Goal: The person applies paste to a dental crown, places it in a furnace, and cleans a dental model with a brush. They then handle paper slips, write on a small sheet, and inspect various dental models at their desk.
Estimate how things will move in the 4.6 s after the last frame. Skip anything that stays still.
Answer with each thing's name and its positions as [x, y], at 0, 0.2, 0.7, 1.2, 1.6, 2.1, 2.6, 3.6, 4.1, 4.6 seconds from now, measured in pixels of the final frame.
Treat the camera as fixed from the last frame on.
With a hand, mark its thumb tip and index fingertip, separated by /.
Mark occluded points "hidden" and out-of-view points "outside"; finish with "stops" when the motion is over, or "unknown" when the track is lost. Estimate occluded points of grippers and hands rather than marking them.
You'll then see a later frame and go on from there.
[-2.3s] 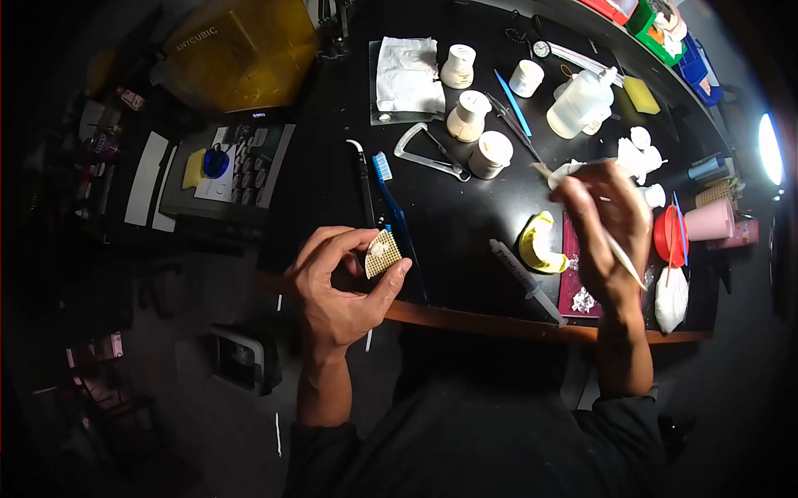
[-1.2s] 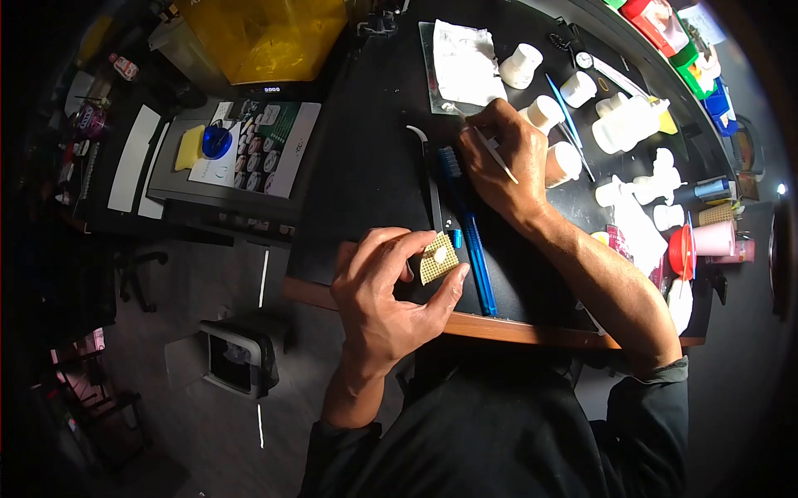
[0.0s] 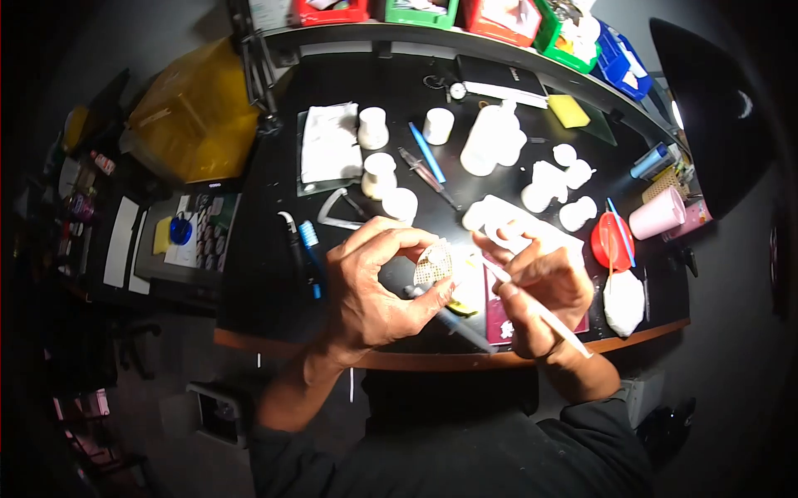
honeycomb firing tray with dental crown: [433, 264] [476, 244] [477, 247] stops
white dental applicator tool: [536, 305] [546, 291] [532, 291] [524, 290] [523, 290] [524, 290] [523, 290] [523, 295] stops
left hand: [448, 276]/[434, 243] [488, 257]/[478, 223] [479, 262]/[471, 227] stops
right hand: [506, 284]/[515, 276] [523, 272]/[541, 271] [501, 273]/[526, 276] [494, 273]/[520, 276] [493, 272]/[520, 277] [494, 273]/[520, 276] [493, 273]/[519, 278] [493, 281]/[521, 282] unknown

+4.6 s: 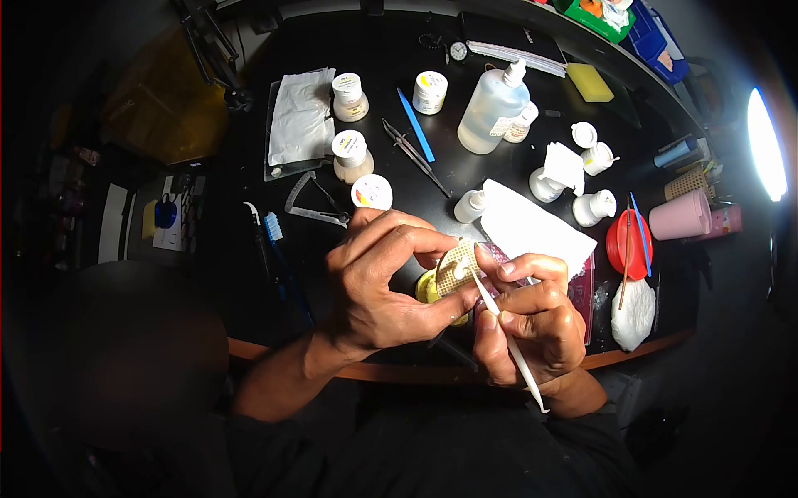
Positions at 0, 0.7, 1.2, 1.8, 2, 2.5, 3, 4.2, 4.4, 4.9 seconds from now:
honeycomb firing tray with dental crown: [456, 268] [455, 268] [455, 267] [453, 270] [452, 271] [432, 279] [408, 367] [341, 429] [290, 395] [208, 301]
white dental applicator tool: [507, 339] [510, 339] [507, 338] [518, 328] [518, 328] [547, 345] [639, 366] [608, 351] [538, 262] hidden
left hand: [459, 283]/[447, 246] [458, 283]/[446, 246] [460, 282]/[446, 245] [469, 285]/[443, 250] [460, 282]/[444, 246] [454, 307]/[433, 265] [427, 399]/[411, 337] [361, 429]/[330, 417] [312, 398]/[281, 381] [230, 305]/[193, 283]
right hand: [474, 314]/[505, 323] [473, 312]/[507, 323] [472, 312]/[504, 320] [487, 301]/[517, 308] [487, 301]/[518, 308] [523, 309]/[545, 314] [626, 346]/[640, 342] [612, 359]/[616, 354] [562, 282]/[576, 278] [296, 115]/[292, 107]

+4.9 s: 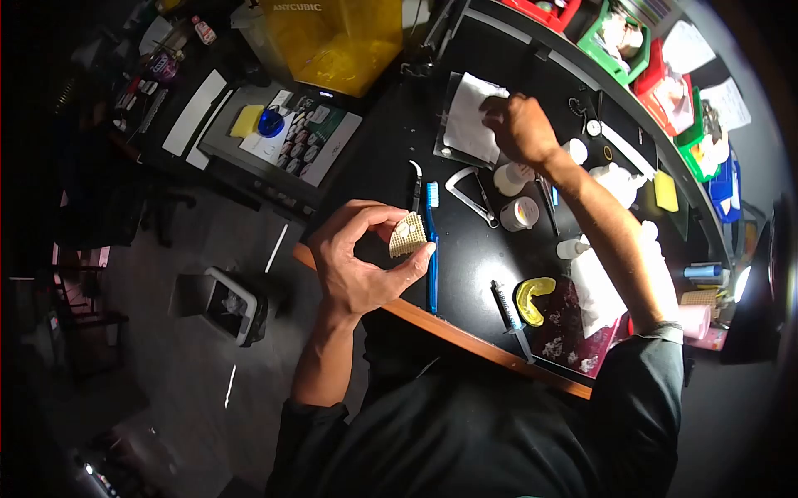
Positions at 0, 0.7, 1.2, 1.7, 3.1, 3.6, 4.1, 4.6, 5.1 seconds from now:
honeycomb firing tray with dental crown: [408, 235] [156, 364] [127, 485] [116, 481] [50, 366] [39, 331] [34, 309] [32, 287] [34, 292]
left hand: [424, 246]/[406, 215] [159, 380]/[123, 351] [128, 493]/[115, 484] [112, 480]/[110, 482] [48, 364]/[46, 364] [38, 328]/[36, 330] [33, 308]/[32, 309] [31, 284]/[30, 288] [33, 289]/[33, 295]
right hand: [488, 121]/[485, 111] [149, 256]/[184, 276] [92, 451]/[120, 470] [96, 466]/[116, 480] [41, 349]/[48, 356] [34, 317]/[38, 325] [33, 293]/[36, 300] [30, 262]/[34, 267] [31, 255]/[35, 259]

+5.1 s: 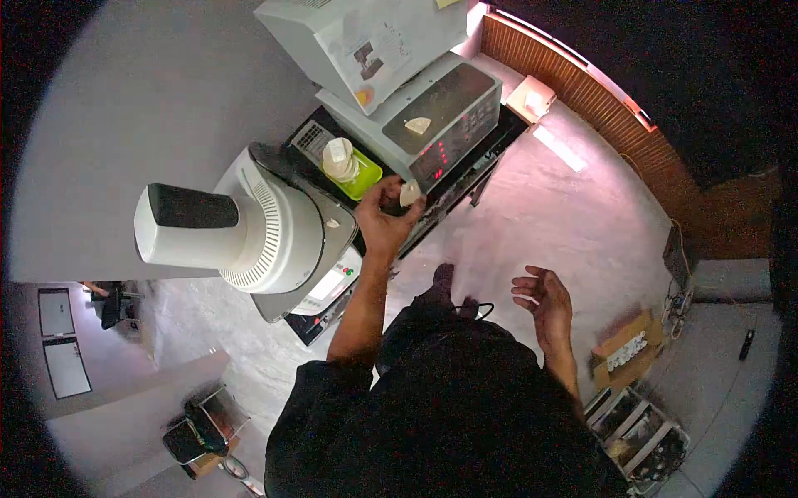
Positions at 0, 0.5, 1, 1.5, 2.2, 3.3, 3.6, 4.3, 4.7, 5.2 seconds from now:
honeycomb firing tray with dental crown: [410, 193] [398, 145] [404, 138] [406, 131] [407, 133] [407, 133] [407, 133] hidden hidden hidden
left hand: [420, 198]/[398, 180] [408, 148]/[386, 132] [411, 141]/[391, 129] [410, 135]/[387, 124] [481, 302]/[476, 293] [392, 378]/[384, 351] [307, 392]/[308, 385] outside outside outside
right hand: [551, 271]/[528, 269] [557, 238]/[540, 237] [553, 233]/[536, 233] [555, 238]/[539, 237] [457, 303]/[449, 275] [377, 369]/[360, 368] [306, 393]/[299, 402] [134, 460]/[126, 451] [127, 493]/[121, 494] outside

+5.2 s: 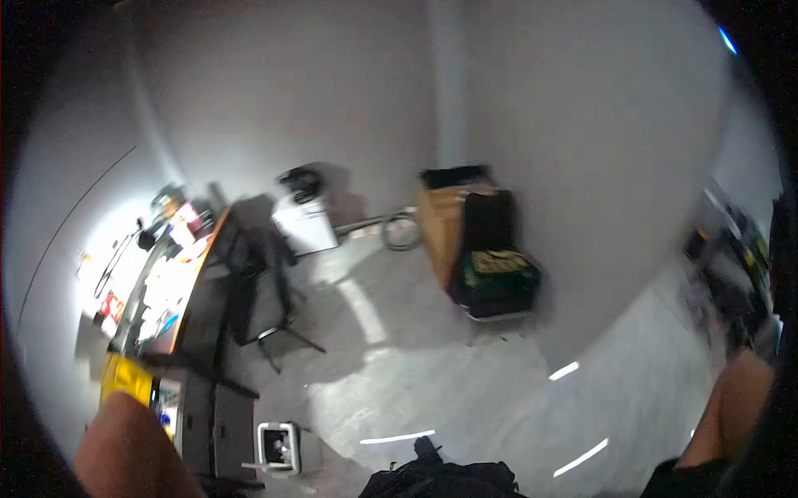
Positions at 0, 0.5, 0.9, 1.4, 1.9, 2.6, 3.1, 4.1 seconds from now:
yellow dental arch model: hidden hidden hidden [177, 295] [177, 295] [166, 302] [164, 335] [161, 341]

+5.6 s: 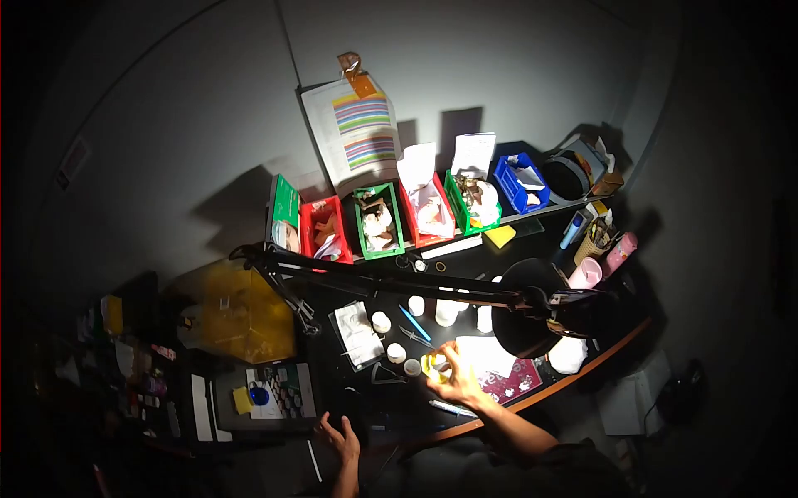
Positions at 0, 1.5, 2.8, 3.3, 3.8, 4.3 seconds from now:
left hand: [344, 418]/[329, 415] [340, 414]/[320, 410] [398, 431]/[397, 426] [450, 404]/[447, 402] [400, 377]/[392, 394] [391, 372]/[385, 385]
right hand: [428, 380]/[431, 355] [508, 298]/[504, 292] [599, 342]/[596, 351] [597, 344]/[595, 353] [604, 339]/[600, 342] [611, 330]/[606, 336]

